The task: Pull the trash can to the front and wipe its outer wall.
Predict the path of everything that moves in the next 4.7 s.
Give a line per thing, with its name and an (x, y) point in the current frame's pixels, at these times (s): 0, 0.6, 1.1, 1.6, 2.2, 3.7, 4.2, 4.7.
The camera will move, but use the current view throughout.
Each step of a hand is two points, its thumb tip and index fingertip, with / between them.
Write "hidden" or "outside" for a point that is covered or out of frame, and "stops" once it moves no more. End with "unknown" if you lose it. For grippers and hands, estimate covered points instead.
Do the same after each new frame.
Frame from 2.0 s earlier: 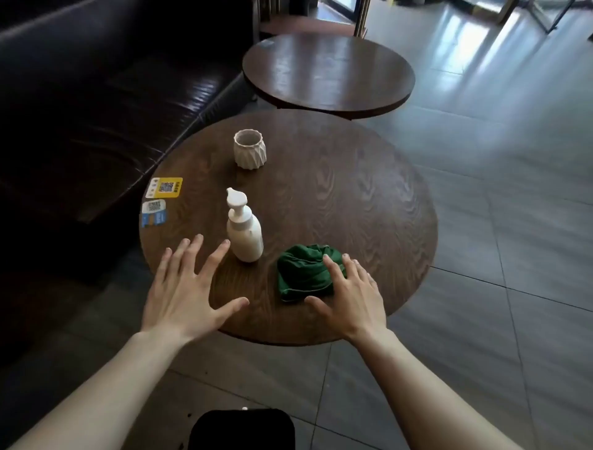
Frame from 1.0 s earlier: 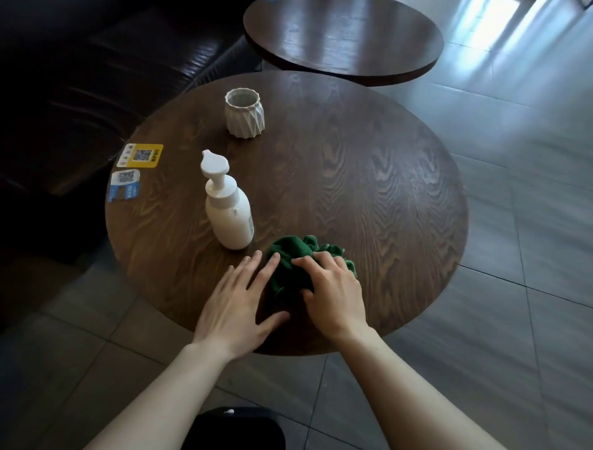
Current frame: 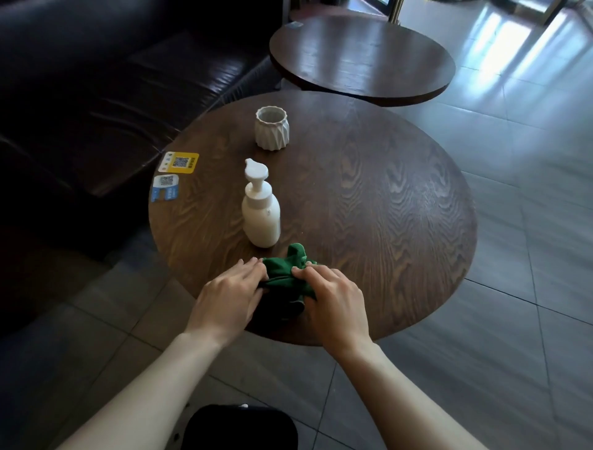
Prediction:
green cloth rag: (285, 280) (162, 400) outside outside outside outside outside outside
black rectangular trash can: (240, 430) (240, 430) (240, 430) (240, 430) (240, 430) outside outside outside
left hand: (257, 300)/(262, 286) (128, 413)/(155, 354) outside outside outside outside outside outside
right hand: (311, 297)/(297, 271) (201, 426)/(176, 390) outside outside outside outside outside outside

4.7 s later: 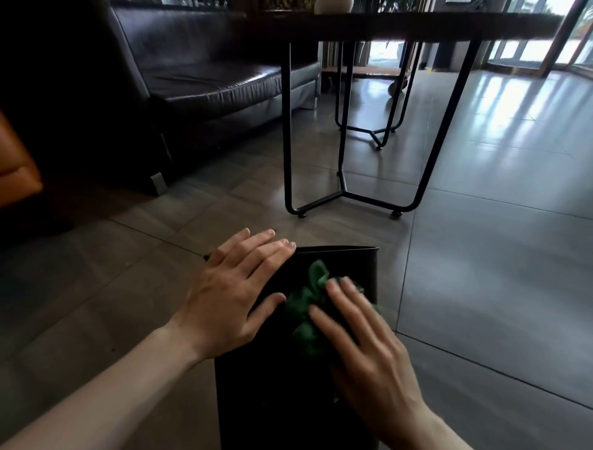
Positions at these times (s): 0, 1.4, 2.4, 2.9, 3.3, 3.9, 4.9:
green cloth rag: (320, 309) (307, 362) (375, 301) (352, 289) (326, 340) (300, 384) (334, 320)
left hand: (281, 290)/(287, 244) (274, 294)/(288, 251) (277, 293)/(286, 248) (291, 291)/(305, 247) (280, 294)/(295, 248) stops
right hand: (325, 337)/(317, 304) (308, 402)/(286, 388) (375, 311)/(384, 290) (334, 343)/(326, 294) (311, 391)/(286, 372) (297, 432)/(272, 412) (329, 363)/(310, 348)

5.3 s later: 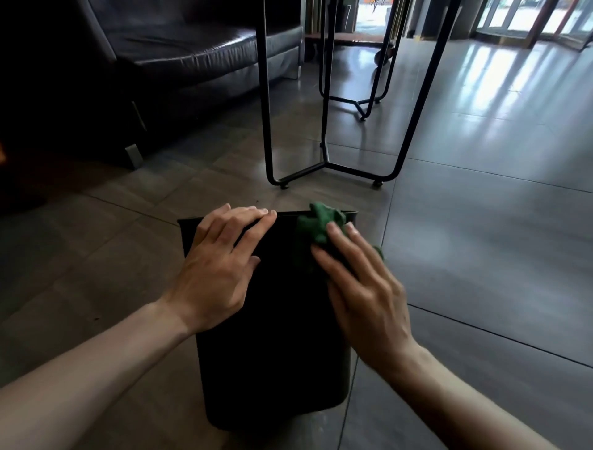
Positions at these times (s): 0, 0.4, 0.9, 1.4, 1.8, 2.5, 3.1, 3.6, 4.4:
green cloth rag: (329, 241) (343, 276) (382, 249) (354, 257) (330, 294) (364, 299) (273, 194) (259, 290) (267, 222)
black rectangular trash can: (272, 320) (268, 316) (271, 316) (254, 306) (214, 306) (265, 302) (255, 302) (247, 296) (246, 290)
left hand: (254, 257)/(268, 213) (241, 259)/(259, 218) (261, 256)/(266, 219) (242, 252)/(219, 216) (279, 299)/(280, 252) (251, 245)/(273, 209) (241, 231)/(237, 176) (224, 218)/(229, 172) (224, 225)/(222, 171)
right hand: (334, 271)/(320, 249) (375, 293)/(353, 281) (393, 244)/(371, 216) (340, 242)/(333, 222) (305, 271)/(304, 263) (292, 231)/(305, 223) (268, 213)/(281, 196) (266, 337)/(237, 322) (288, 259)/(270, 246)

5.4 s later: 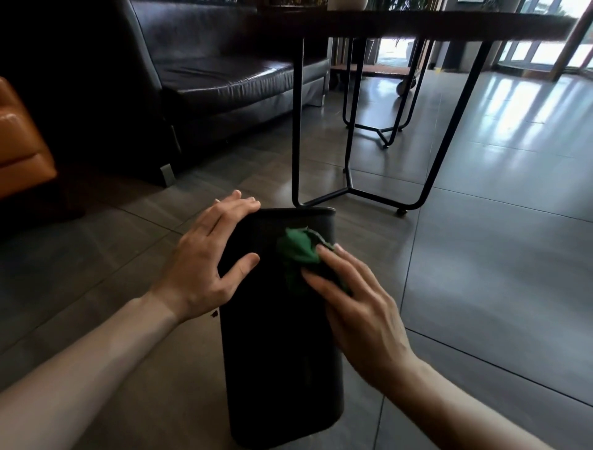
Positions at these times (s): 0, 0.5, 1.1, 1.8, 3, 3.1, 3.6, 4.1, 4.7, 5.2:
green cloth rag: (308, 257) (309, 261) (313, 251) (292, 360) (350, 281) (351, 270) (356, 287) (349, 307) (359, 254) (364, 256)
black rectangular trash can: (281, 327) (278, 328) (277, 329) (276, 322) (264, 327) (284, 334) (321, 348) (323, 348) (318, 345) (326, 344)
left hand: (256, 254)/(256, 202) (253, 255)/(252, 204) (254, 256)/(253, 204) (249, 257)/(250, 206) (251, 264)/(244, 200) (280, 281)/(279, 210) (292, 293)/(302, 249) (286, 290)/(299, 247) (280, 290)/(289, 243) (289, 289)/(298, 241)
right hand: (326, 293)/(309, 273) (326, 298)/(310, 279) (331, 290)/(313, 272) (293, 391)/(281, 396) (341, 274)/(335, 268) (338, 263)/(336, 258) (329, 253)/(330, 243) (330, 353)/(320, 310) (369, 289)/(365, 254) (380, 283)/(373, 252)

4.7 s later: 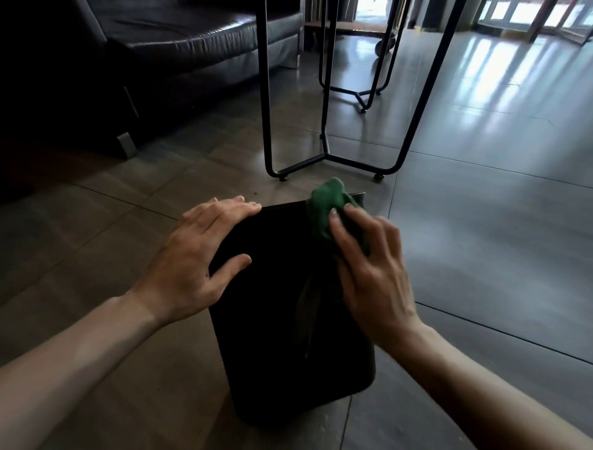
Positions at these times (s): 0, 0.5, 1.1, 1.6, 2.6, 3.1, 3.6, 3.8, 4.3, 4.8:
green cloth rag: (334, 215) (339, 217) (351, 218) (345, 234) (321, 266) (339, 251) (339, 258) (333, 249) (340, 261) (339, 245)
black rectangular trash can: (291, 311) (299, 310) (301, 315) (305, 313) (302, 315) (301, 314) (302, 316) stops
left hand: (248, 256)/(256, 206) (258, 255)/(266, 203) (258, 261)/(267, 210) (261, 261)/(271, 209) (262, 268)/(271, 215) (262, 265)/(269, 212) (263, 268)/(268, 215) (264, 269)/(269, 215) (265, 273)/(270, 218) (267, 275)/(272, 219)
right hand: (345, 252)/(340, 215) (356, 245)/(347, 212) (355, 244)/(353, 210) (351, 261)/(345, 229) (328, 293)/(309, 266) (342, 276)/(325, 248) (344, 283)/(329, 256) (333, 284)/(315, 259) (345, 295)/(326, 271) (343, 279)/(328, 251)

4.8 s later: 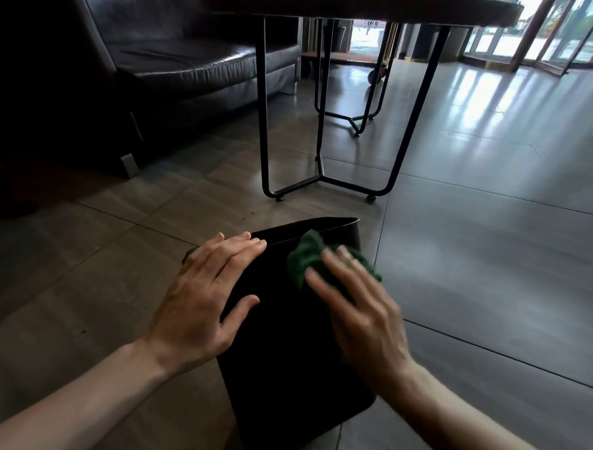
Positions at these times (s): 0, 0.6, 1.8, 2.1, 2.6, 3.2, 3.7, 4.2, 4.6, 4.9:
green cloth rag: (324, 264) (311, 324) (404, 263) (407, 289) (427, 326) (368, 310) (379, 237) (319, 355) (322, 245) (317, 294)
black rectangular trash can: (289, 336) (288, 335) (297, 332) (289, 335) (310, 331) (324, 343) (319, 332) (312, 324) (313, 326) (316, 337)
left hand: (256, 293)/(262, 240) (255, 292)/(260, 240) (260, 301)/(270, 249) (238, 291)/(247, 241) (290, 276)/(293, 213) (326, 292)/(326, 209) (300, 288)/(305, 208) (255, 260)/(289, 209) (267, 263)/(285, 207) (272, 267)/(296, 214)
right hand: (328, 296)/(314, 270) (304, 351)/(283, 333) (381, 233)/(351, 215) (379, 258)/(363, 246) (351, 266)/(341, 251) (330, 227)/(318, 218) (374, 231)/(391, 199) (298, 399)/(264, 375) (323, 284)/(306, 246) (315, 325)/(293, 292)

